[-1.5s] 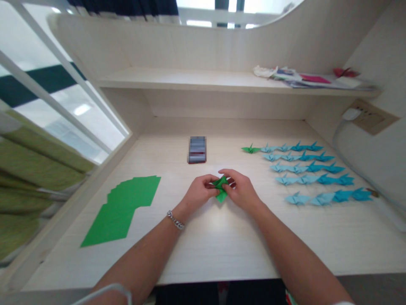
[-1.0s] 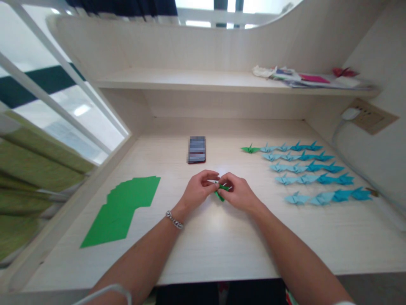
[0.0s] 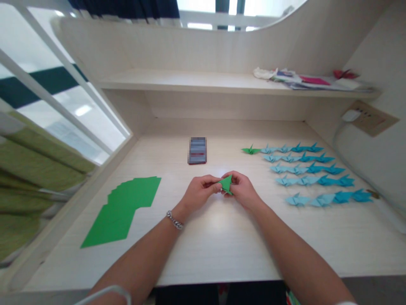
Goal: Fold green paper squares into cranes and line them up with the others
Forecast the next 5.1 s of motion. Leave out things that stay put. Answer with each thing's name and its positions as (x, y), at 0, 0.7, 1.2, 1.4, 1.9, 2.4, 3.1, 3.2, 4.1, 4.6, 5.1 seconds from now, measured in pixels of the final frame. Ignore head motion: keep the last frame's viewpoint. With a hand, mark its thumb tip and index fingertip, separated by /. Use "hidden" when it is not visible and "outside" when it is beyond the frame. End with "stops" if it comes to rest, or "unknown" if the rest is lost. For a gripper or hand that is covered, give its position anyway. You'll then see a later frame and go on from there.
partly folded green paper: (226, 184) (225, 182) (219, 188) (217, 188) (216, 185) (214, 185) (215, 185) stops
left hand: (222, 186)/(225, 184) (222, 182)/(223, 181) (218, 187)/(225, 179) (216, 184)/(223, 178) (219, 182)/(220, 176) (220, 182)/(221, 176) (219, 182)/(220, 175) (219, 182)/(221, 175) (221, 188)/(224, 179) (221, 187)/(225, 181) (221, 190)/(224, 191)

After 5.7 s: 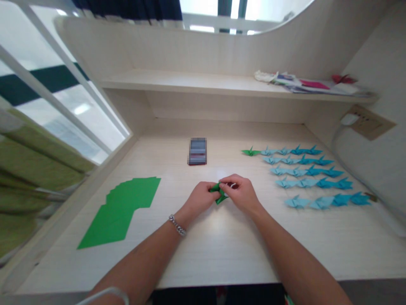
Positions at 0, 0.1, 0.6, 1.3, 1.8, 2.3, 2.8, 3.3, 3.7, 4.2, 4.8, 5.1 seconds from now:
partly folded green paper: (219, 191) (218, 192) (217, 190) (218, 192) (218, 193) (217, 195) (217, 195) (217, 196) (216, 191) (218, 188) (223, 183) (223, 185)
left hand: (219, 194)/(224, 197) (218, 194)/(224, 194) (217, 193)/(219, 197) (220, 194)/(222, 198) (221, 196)/(222, 199) (221, 198)/(221, 201) (221, 198)/(220, 202) (221, 199)/(222, 202) (221, 191)/(224, 192) (222, 189)/(223, 176) (217, 178)/(221, 175) (219, 182)/(221, 177)

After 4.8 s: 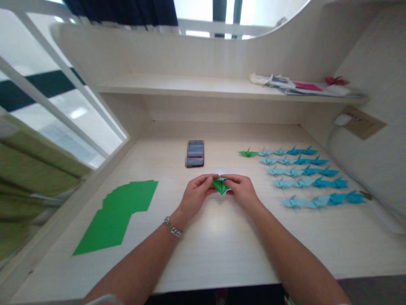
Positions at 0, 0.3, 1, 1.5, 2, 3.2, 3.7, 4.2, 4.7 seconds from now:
left hand: (214, 180)/(218, 177) (216, 184)/(218, 179) (217, 187)/(218, 178) (219, 189)/(219, 179) (217, 183)/(219, 181) (220, 188)/(219, 184) (220, 188)/(220, 186) (220, 190)/(219, 183) (218, 186)/(222, 183)
right hand: (224, 182)/(220, 177) (223, 183)/(220, 178) (223, 185)/(219, 177) (223, 178)/(221, 180) (222, 179)/(222, 183) (220, 186)/(216, 182) (219, 186)/(215, 186) (220, 185)/(217, 185) (220, 188)/(221, 187)

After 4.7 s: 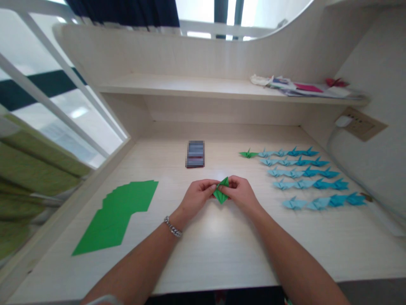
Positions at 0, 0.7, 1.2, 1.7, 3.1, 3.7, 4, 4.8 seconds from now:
partly folded green paper: (222, 191) (219, 187) (219, 190) (219, 190) (219, 200) stops
left hand: (219, 187)/(222, 184) (217, 185)/(220, 181) (219, 187)/(219, 184) (219, 188)/(218, 185) (221, 197)/(220, 200) (221, 199)/(220, 202) (221, 200)/(220, 203) (223, 196)/(223, 199)

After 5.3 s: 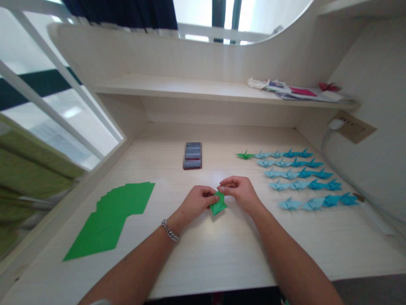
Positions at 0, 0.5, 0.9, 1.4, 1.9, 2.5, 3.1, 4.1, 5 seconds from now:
partly folded green paper: (218, 203) (219, 203) (220, 202) (216, 190) (217, 188) (219, 187) (217, 193) (221, 188) (216, 188)
left hand: (220, 199)/(221, 201) (220, 200)/(221, 201) (221, 197)/(222, 199) (217, 189)/(217, 185) (220, 192)/(217, 182) (220, 194)/(219, 180) (214, 188)/(215, 186) (223, 198)/(218, 190) (222, 192)/(216, 197)
right hand: (220, 191)/(221, 184) (219, 188)/(221, 184) (221, 184)/(220, 179) (218, 187)/(218, 185) (219, 186)/(219, 183) (219, 187)/(219, 183) (222, 188)/(219, 186) (220, 186)/(227, 177) (218, 187)/(221, 181)

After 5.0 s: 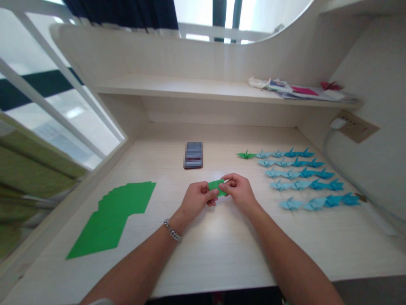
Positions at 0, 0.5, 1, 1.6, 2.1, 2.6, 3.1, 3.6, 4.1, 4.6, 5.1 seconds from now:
left hand: (222, 192)/(216, 197) (222, 191)/(219, 197) (219, 188)/(220, 189) (220, 190)/(222, 192) (217, 188)/(218, 186) (212, 188)/(215, 183) (212, 189)/(215, 180) (211, 191)/(216, 179) (216, 193)/(219, 185) (216, 189)/(217, 181) (216, 189)/(217, 184)

